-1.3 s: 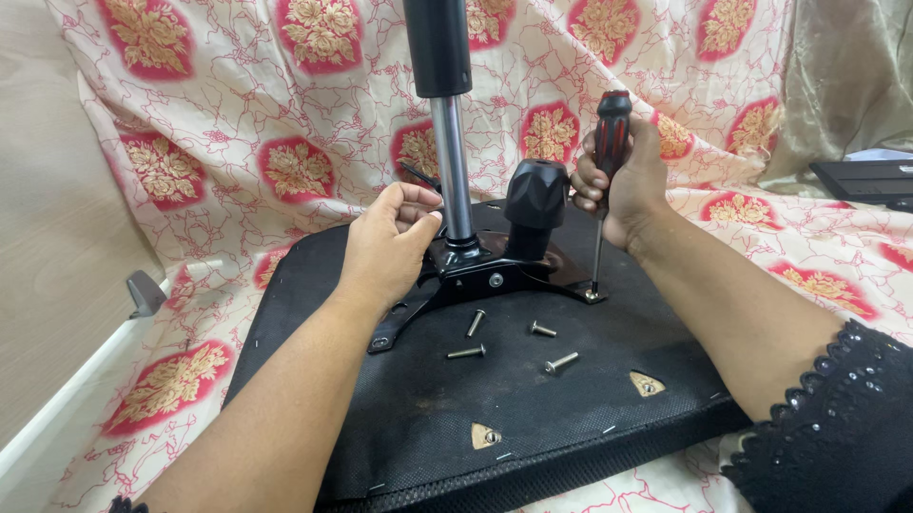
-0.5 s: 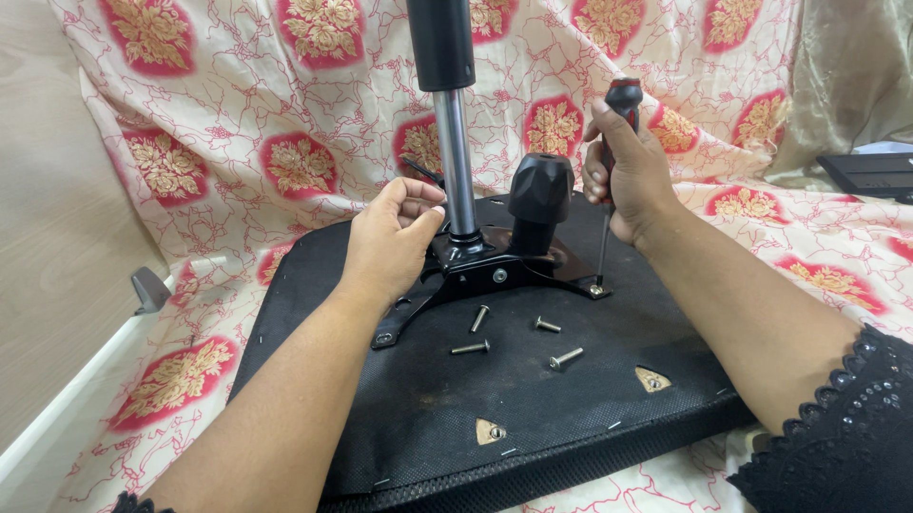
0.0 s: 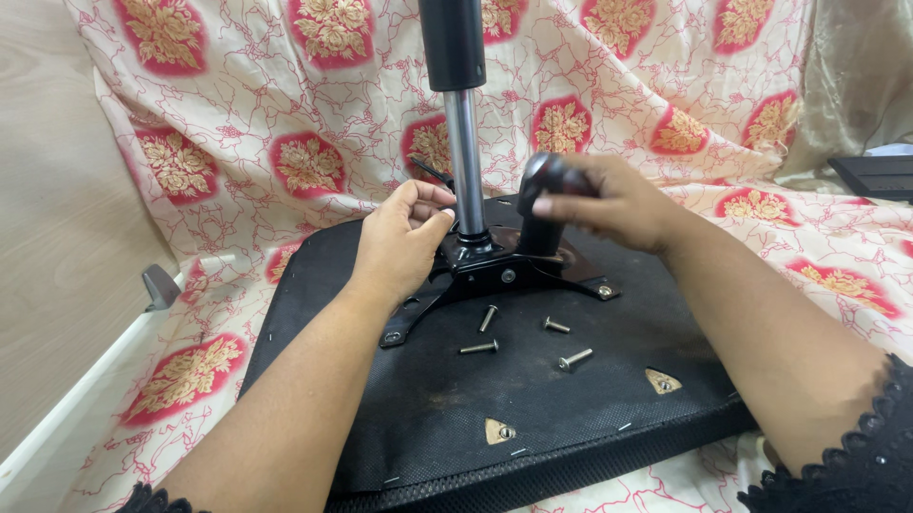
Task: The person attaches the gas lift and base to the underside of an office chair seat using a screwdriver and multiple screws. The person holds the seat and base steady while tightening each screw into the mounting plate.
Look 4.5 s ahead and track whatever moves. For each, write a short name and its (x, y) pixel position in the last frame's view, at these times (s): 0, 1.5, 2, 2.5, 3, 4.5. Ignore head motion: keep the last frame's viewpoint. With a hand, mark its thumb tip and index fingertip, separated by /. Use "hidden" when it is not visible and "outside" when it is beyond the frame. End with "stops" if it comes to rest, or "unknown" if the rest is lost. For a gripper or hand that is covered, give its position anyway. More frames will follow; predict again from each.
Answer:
red and black screwdriver: (573, 181) (568, 332) stops
left hand: (447, 216)/(448, 205) (469, 235)/(468, 227) stops
right hand: (544, 208)/(539, 194) (605, 290)/(605, 287) (603, 289)/(602, 290) (601, 293)/(612, 291) (599, 294)/(622, 291) (603, 293)/(604, 288)

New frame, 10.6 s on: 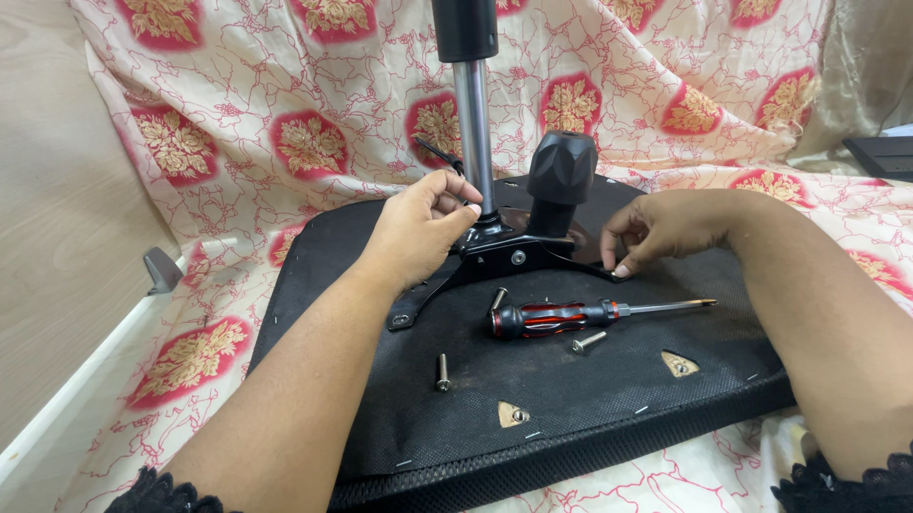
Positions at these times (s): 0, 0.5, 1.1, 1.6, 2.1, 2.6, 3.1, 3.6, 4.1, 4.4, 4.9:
red and black screwdriver: (579, 315) (579, 315) (579, 315) (579, 315) (579, 315) (579, 315) (578, 267) (644, 136) (645, 144) stops
right hand: (617, 280)/(619, 273) (614, 277)/(618, 271) (614, 276)/(628, 273) (613, 270)/(634, 271) (614, 256)/(630, 267) (583, 302)/(571, 285) (575, 282)/(556, 273) (636, 137)/(678, 44) (632, 144)/(670, 51) (630, 144)/(674, 59) (662, 111)/(689, 60)

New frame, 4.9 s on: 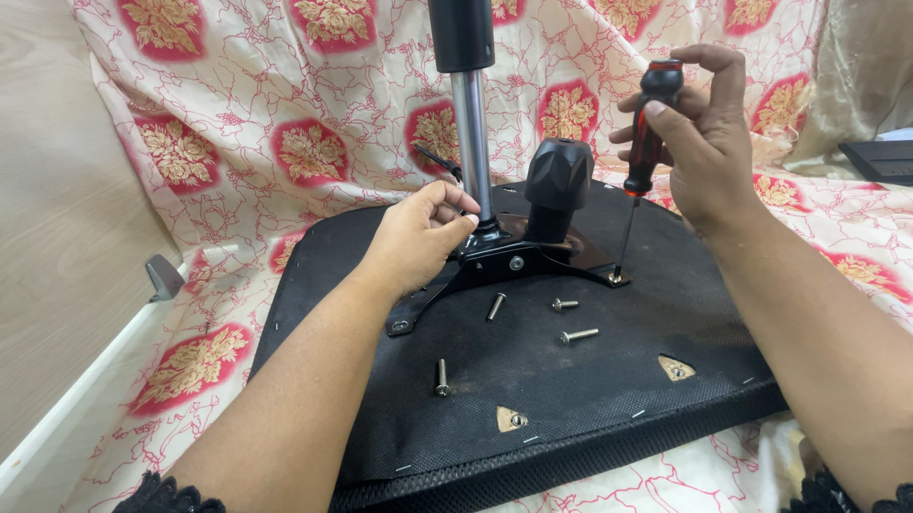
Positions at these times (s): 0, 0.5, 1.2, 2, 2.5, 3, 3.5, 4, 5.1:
red and black screwdriver: (646, 150) (643, 150) (643, 150) (661, 150) (672, 154) (660, 152) (647, 146) (659, 146) (653, 97)
right hand: (656, 115)/(681, 64) (655, 114)/(662, 55) (630, 124)/(662, 56) (648, 115)/(692, 55) (684, 115)/(699, 64) (643, 118)/(685, 65) (635, 136)/(657, 105) (636, 120)/(655, 95) (663, 63)/(671, 63)

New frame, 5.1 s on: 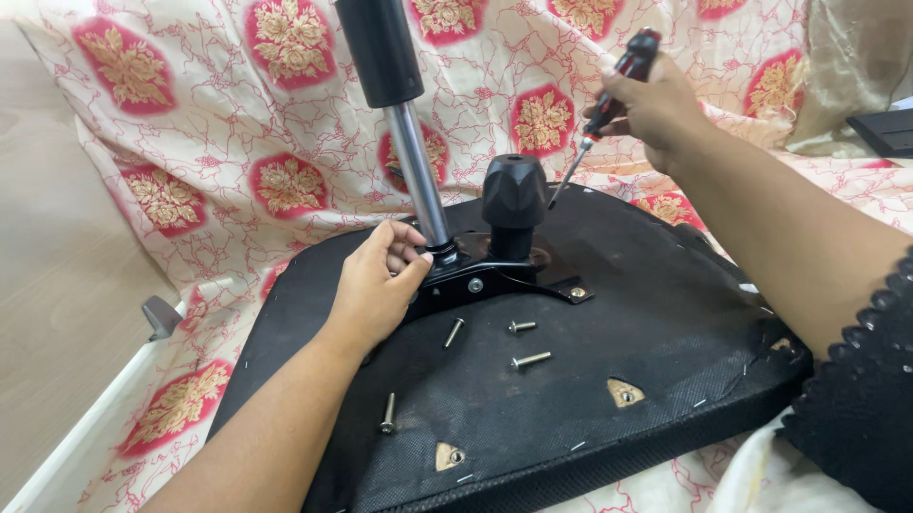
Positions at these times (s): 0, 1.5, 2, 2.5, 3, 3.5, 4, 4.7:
red and black screwdriver: (609, 103) (556, 131) (555, 132) (518, 134) (519, 131) (526, 133) (528, 132) (510, 131)
left hand: (428, 258)/(419, 246) (419, 263)/(416, 265) stops
right hand: (606, 72)/(617, 69) (544, 117)/(564, 65) (544, 118)/(563, 66) (508, 107)/(500, 75) (500, 82)/(520, 75) (514, 70)/(531, 67) (506, 80)/(531, 60) (498, 81)/(497, 68)

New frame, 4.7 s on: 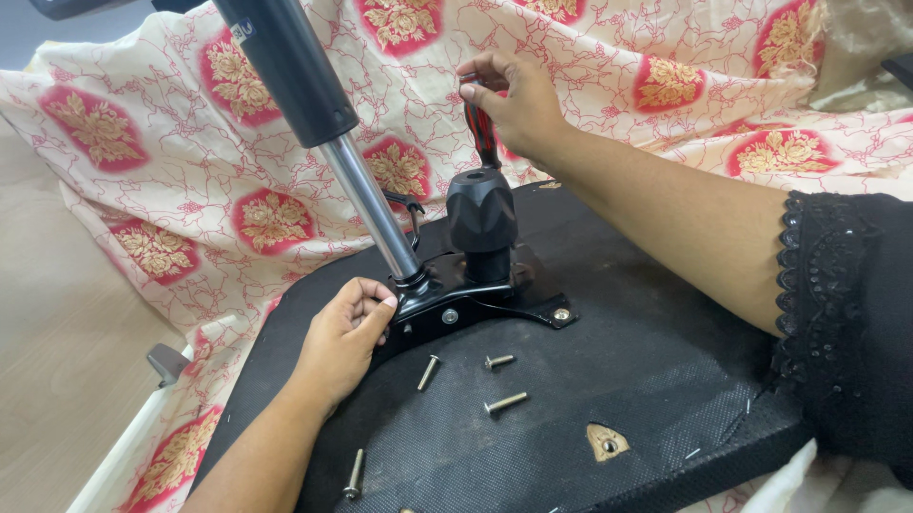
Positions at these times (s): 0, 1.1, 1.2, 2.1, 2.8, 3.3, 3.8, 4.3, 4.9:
red and black screwdriver: (485, 143) (489, 143) (486, 140) (491, 145) (490, 141) (498, 146) (498, 137) (515, 145) (493, 139)
left hand: (392, 302)/(392, 305) (391, 301)/(391, 304) (392, 302)/(391, 305) (391, 303)/(391, 306) (392, 302)/(392, 305) (409, 302)/(402, 303) (398, 298)/(371, 270) (437, 328)/(401, 268) (422, 331)/(396, 267)
right hand: (463, 91)/(460, 76) (457, 96)/(468, 78) (451, 92)/(475, 93) (457, 92)/(468, 85) (475, 68)/(464, 75) (464, 88)/(475, 78) (473, 96)/(487, 79) (494, 99)/(507, 81) (469, 107)/(477, 68)

